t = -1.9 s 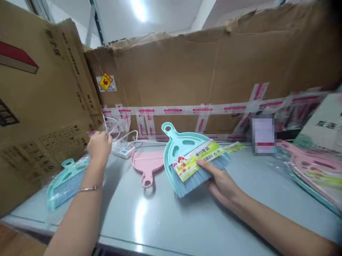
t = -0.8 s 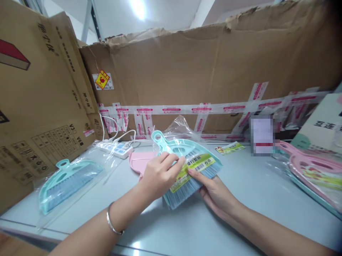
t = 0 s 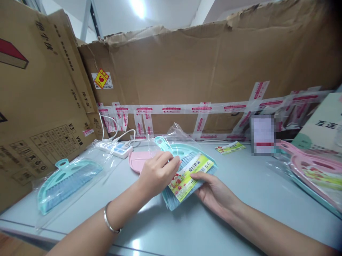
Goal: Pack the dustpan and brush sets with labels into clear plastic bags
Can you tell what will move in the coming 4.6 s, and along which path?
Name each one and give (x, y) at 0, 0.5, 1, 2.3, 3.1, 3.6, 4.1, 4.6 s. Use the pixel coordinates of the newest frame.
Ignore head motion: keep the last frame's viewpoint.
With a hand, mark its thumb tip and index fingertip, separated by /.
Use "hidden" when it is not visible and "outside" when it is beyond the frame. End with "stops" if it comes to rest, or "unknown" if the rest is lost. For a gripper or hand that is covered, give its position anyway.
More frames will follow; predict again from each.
teal dustpan: (184, 165) (189, 155) (196, 151) (184, 146) (186, 143) (192, 135) (190, 138) (186, 141)
teal brush with blue bristles: (185, 168) (190, 158) (197, 153) (184, 145) (186, 143) (192, 139) (190, 141) (186, 144)
green and yellow paper label: (190, 176) (196, 165) (202, 160) (188, 148) (189, 147) (196, 149) (195, 152) (189, 155)
clear plastic bag: (179, 149) (184, 149) (191, 149) (185, 149) (186, 147) (192, 140) (190, 141) (186, 144)
left hand: (177, 162)/(178, 162) (178, 161)/(176, 150) (177, 159)/(181, 161) (173, 156)/(172, 162) (180, 174)/(170, 137) (172, 158)/(169, 152) (168, 154)/(166, 159) (167, 154)/(162, 154)
right hand: (189, 173)/(185, 158) (194, 163)/(192, 151) (198, 159)/(203, 146) (199, 151)/(203, 158) (205, 154)/(203, 156) (210, 161)/(208, 155) (213, 159)/(221, 161) (198, 157)/(206, 141)

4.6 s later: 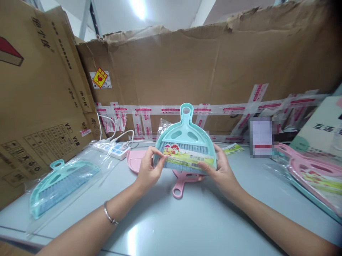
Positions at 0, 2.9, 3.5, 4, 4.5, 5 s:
teal dustpan: (186, 143) (319, 175) stops
teal brush with blue bristles: (186, 146) hidden hidden hidden hidden (322, 176)
clear plastic bag: (186, 146) (331, 182) stops
pink dustpan: (137, 161) (175, 176) (185, 161) (172, 152) (169, 154) (184, 170)
pink brush with white bristles: (187, 177) (187, 177) (187, 177) (189, 179) (225, 163) (184, 171)
left hand: (166, 156)/(161, 156) (157, 143)/(161, 148) (171, 153)/(173, 146) (158, 146)/(160, 142) (156, 150)/(158, 147) (181, 163)/(177, 153)
right hand: (198, 160)/(206, 143) (205, 152)/(201, 138) (205, 161)/(196, 156) (201, 179)/(192, 178) (236, 150)/(233, 149) (194, 156)/(195, 157)

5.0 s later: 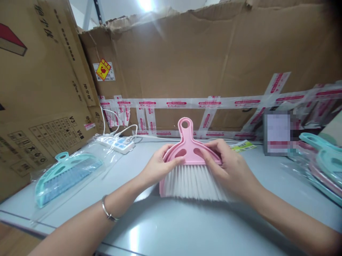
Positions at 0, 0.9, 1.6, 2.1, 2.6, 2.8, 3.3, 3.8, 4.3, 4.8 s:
pink dustpan: (190, 165) (191, 177) (181, 163) (180, 161) (177, 152) (176, 151) (189, 150) (190, 150) (180, 163) (178, 172)
pink brush with white bristles: (191, 165) (192, 174) (182, 161) (181, 160) (177, 150) (178, 148) (189, 147) (191, 149) (182, 163) (180, 168)
green and yellow paper label: (242, 146) (242, 146) (229, 151) (213, 156) (183, 165) (186, 160) (196, 153) (197, 154) (191, 165) (186, 173)
clear plastic bag: (102, 151) (102, 151) (102, 151) (102, 151) (102, 151) (102, 151) (102, 151) (90, 149) (146, 130) (160, 136)
left hand: (186, 158)/(182, 148) (186, 161)/(185, 157) (176, 153)/(173, 150) (174, 151)/(171, 148) (170, 145)/(167, 144) (170, 145)/(165, 143) (157, 147)/(152, 145) (112, 154)/(110, 149) (140, 131)/(142, 132) (167, 146)/(172, 144)
right hand: (201, 150)/(202, 152) (186, 149)/(187, 157) (233, 151)/(231, 152) unknown

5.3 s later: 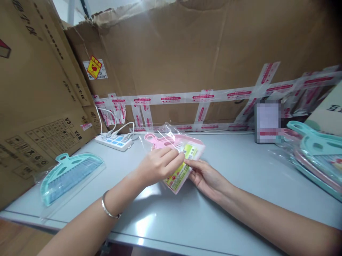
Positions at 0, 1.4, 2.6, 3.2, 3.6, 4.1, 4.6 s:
pink dustpan: (176, 155) (184, 134) (185, 136) (182, 132) (179, 134) (182, 141) (175, 147)
pink brush with white bristles: (177, 155) (184, 133) (185, 134) (182, 131) (179, 132) (182, 140) (175, 146)
green and yellow paper label: (182, 169) (185, 142) (186, 143) (182, 142) (178, 145) (183, 153) (177, 156)
clear plastic bag: (171, 144) (182, 141) (184, 141) (180, 135) (179, 135) (182, 143) (179, 155)
left hand: (179, 159)/(183, 157) (179, 153)/(172, 142) (177, 158)/(171, 146) (167, 148)/(160, 151) (162, 144)/(154, 133) (164, 156)/(163, 143) (165, 142)/(164, 142)
right hand: (183, 161)/(183, 155) (193, 144)/(192, 144) (200, 147)/(198, 144) (202, 147)/(199, 144) (200, 148)/(205, 134) (202, 146)/(198, 146) (200, 149)/(201, 139)

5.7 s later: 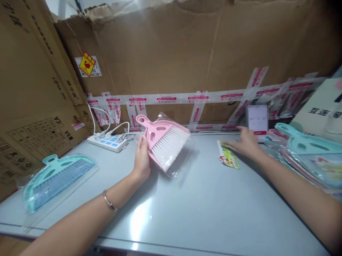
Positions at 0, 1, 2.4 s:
pink dustpan: (164, 142) (177, 162) (181, 172)
pink brush with white bristles: (165, 141) (178, 160) (182, 170)
clear plastic bag: (169, 146) (75, 142) (63, 151)
left hand: (147, 136)/(149, 133) (62, 133)/(41, 132) (157, 146)/(150, 127)
right hand: (225, 133)/(236, 128) (191, 155)/(201, 147) (168, 153)/(173, 153)

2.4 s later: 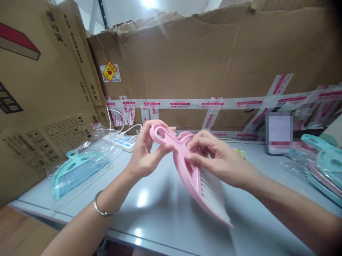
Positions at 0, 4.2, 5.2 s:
teal dustpan: (329, 155) (202, 155) (188, 161)
teal brush with blue bristles: (332, 157) (202, 156) (191, 161)
clear plastic bag: (330, 162) (206, 166) (107, 126)
pink dustpan: (198, 174) (156, 150) (156, 150)
left hand: (176, 148)/(169, 130) (185, 150)/(181, 149) (100, 118)/(92, 117)
right hand: (183, 155)/(187, 156) (205, 130)/(207, 126) (204, 156)/(201, 158)

